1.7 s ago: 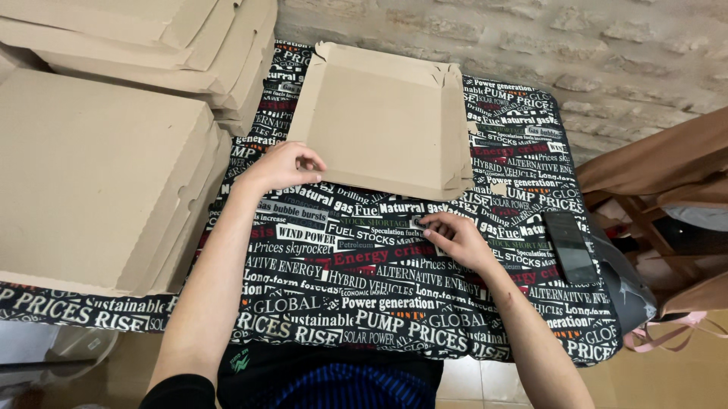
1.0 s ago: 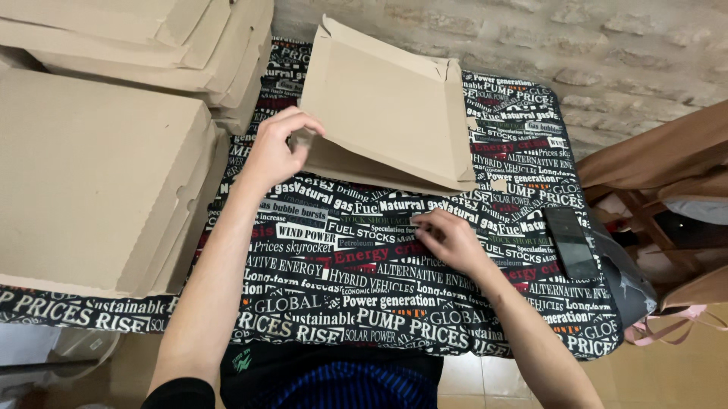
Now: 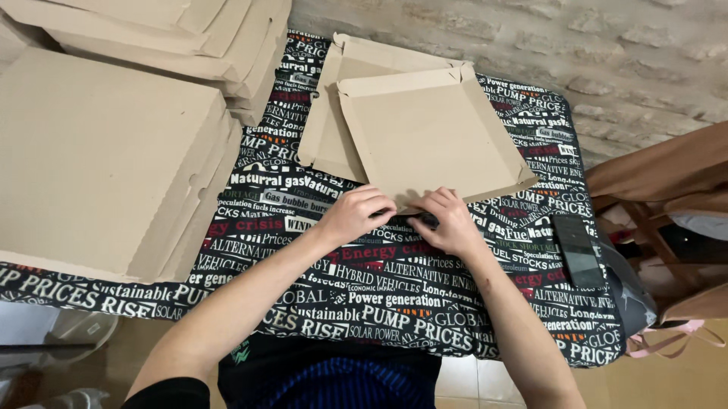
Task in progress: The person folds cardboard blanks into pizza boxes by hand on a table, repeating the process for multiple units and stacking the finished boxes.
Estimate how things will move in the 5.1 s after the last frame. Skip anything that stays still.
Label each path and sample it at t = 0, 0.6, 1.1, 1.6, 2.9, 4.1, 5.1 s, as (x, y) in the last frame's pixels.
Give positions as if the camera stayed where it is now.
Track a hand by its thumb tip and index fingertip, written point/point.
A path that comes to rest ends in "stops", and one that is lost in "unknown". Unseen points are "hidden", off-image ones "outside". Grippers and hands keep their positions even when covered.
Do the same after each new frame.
brown cardboard pizza box base: (432, 139) (435, 138) (426, 139) (422, 147) (416, 137) (415, 134) (409, 138)
left hand: (395, 212)/(395, 212) (403, 211)/(398, 214) (387, 201)/(383, 199) (373, 195)/(389, 196) (392, 216)/(392, 216) (370, 191)/(382, 185) (395, 235)/(394, 228)
right hand: (410, 217)/(410, 204) (411, 211)/(407, 202) (447, 208)/(446, 199) (409, 218)/(402, 204) (413, 208)/(414, 209) (443, 197)/(445, 195) (423, 217)/(421, 214)

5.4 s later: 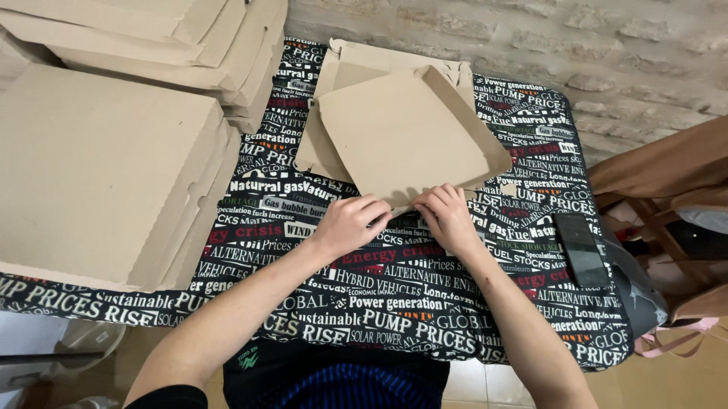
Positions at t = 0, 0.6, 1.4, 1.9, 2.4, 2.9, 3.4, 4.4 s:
brown cardboard pizza box base: (409, 139) (417, 142) (379, 139) (379, 141) (383, 143) (382, 143) (391, 142) (384, 138)
left hand: (392, 215)/(388, 216) (391, 219)/(396, 203) (378, 203)/(384, 201) (404, 232)/(404, 229) (401, 234)/(392, 242) (395, 231)/(387, 243) (396, 222)/(393, 229) (398, 220)/(391, 223)
right hand: (415, 205)/(415, 205) (406, 209)/(407, 209) (425, 217)/(419, 196) (421, 210)/(417, 208) (426, 205)/(423, 207) (417, 214)/(419, 213) (416, 208)/(418, 210) (407, 217)/(407, 215)

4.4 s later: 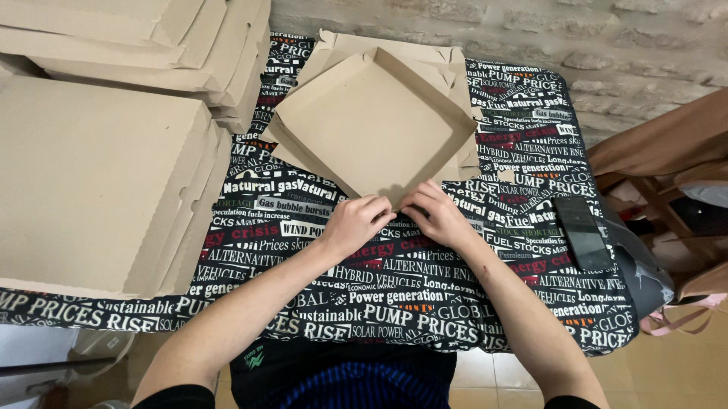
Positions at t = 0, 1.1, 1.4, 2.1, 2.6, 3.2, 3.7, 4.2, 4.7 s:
brown cardboard pizza box base: (375, 130) (379, 126) (383, 127) (381, 127) (388, 125) (391, 126) (410, 132) (416, 136) (434, 116)
left hand: (394, 213)/(387, 216) (354, 177)/(354, 174) (353, 186)/(358, 174) (396, 212)/(392, 216) (399, 212)/(393, 213) (387, 222)/(391, 204) (386, 197)/(388, 196) (358, 180)/(335, 153) (369, 169)/(365, 162)
right hand: (403, 209)/(402, 207) (453, 196)/(434, 185) (433, 195)/(431, 194) (406, 208)/(405, 206) (407, 208)/(401, 206) (420, 202)/(416, 201) (399, 211)/(398, 190) (447, 214)/(464, 183) (489, 188)/(497, 172)

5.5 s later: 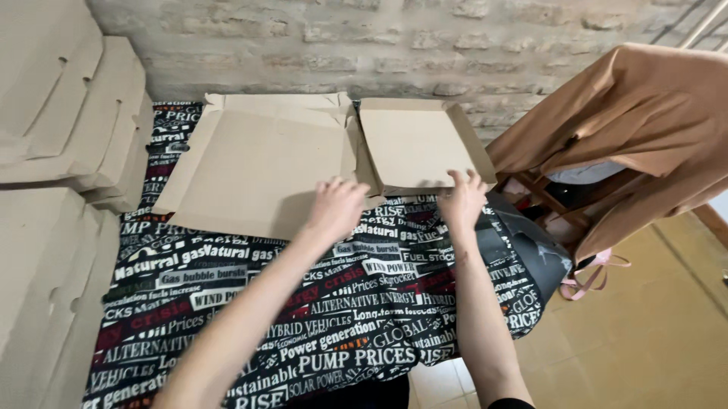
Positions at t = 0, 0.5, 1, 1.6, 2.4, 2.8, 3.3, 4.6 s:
brown cardboard pizza box lid with notches: (273, 166) (260, 169) (237, 180) (225, 195) (226, 194) (236, 187) stops
left hand: (364, 208)/(370, 192) (272, 231)/(278, 228) (314, 254)/(312, 254) (313, 268)/(304, 276) (307, 254)/(301, 268) (325, 261)/(304, 264) (332, 270)/(305, 263) (299, 255)/(309, 256)
right hand: (442, 194)/(450, 174) (356, 241)/(334, 220) (332, 231)/(324, 230) (332, 225)/(329, 226) (325, 238)/(323, 240) (320, 247)/(322, 247) (314, 250)/(312, 252) (338, 247)/(324, 240)

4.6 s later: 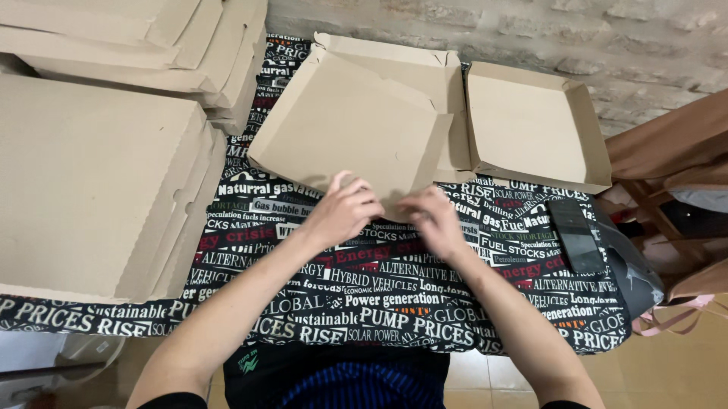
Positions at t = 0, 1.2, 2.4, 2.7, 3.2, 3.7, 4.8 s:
brown cardboard pizza box lid with notches: (350, 134) (363, 132) (379, 130) (369, 148) (358, 129) (366, 132) (367, 134)
left hand: (372, 213)/(381, 215) (385, 220)/(380, 226) (322, 212)/(340, 203) (360, 213)/(369, 208) (335, 201)/(343, 195) (373, 224)/(375, 218) (360, 215)/(375, 213)
right hand: (412, 213)/(400, 203) (404, 204)/(403, 205) (418, 187)/(420, 185) (381, 210)/(382, 205) (404, 202)/(399, 198) (390, 214)/(388, 203) (403, 205)/(403, 201)

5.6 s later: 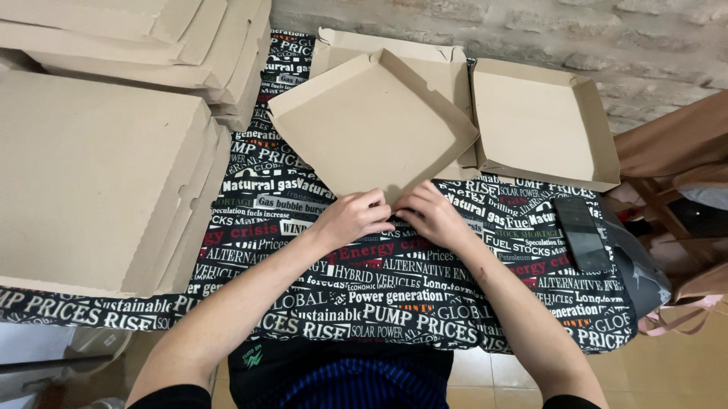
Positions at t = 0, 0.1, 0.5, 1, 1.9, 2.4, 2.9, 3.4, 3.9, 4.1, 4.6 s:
brown cardboard pizza box base: (540, 122) (540, 122) (540, 122) (541, 124) (418, 127) (426, 150) stops
brown cardboard pizza box lid with notches: (372, 128) (371, 128) (369, 129) (366, 128) (312, 41) (421, 85) (424, 122) (386, 133) stops
left hand: (393, 224)/(381, 219) (393, 227)/(381, 217) (375, 223)/(373, 217) (350, 215)/(349, 210) (199, 139)/(206, 139) (296, 81)/(302, 74) (359, 74)/(342, 80) (306, 119)/(295, 129) (291, 120)/(290, 130) (296, 140)/(290, 158) (299, 143)/(285, 151)
right hand: (397, 212)/(397, 209) (393, 217)/(391, 214) (401, 210)/(396, 202) (476, 171)/(488, 151) (391, 207)/(392, 184) (446, 180)/(465, 160) (451, 170)/(442, 179) (459, 163)/(466, 163) (462, 167)/(468, 144) stops

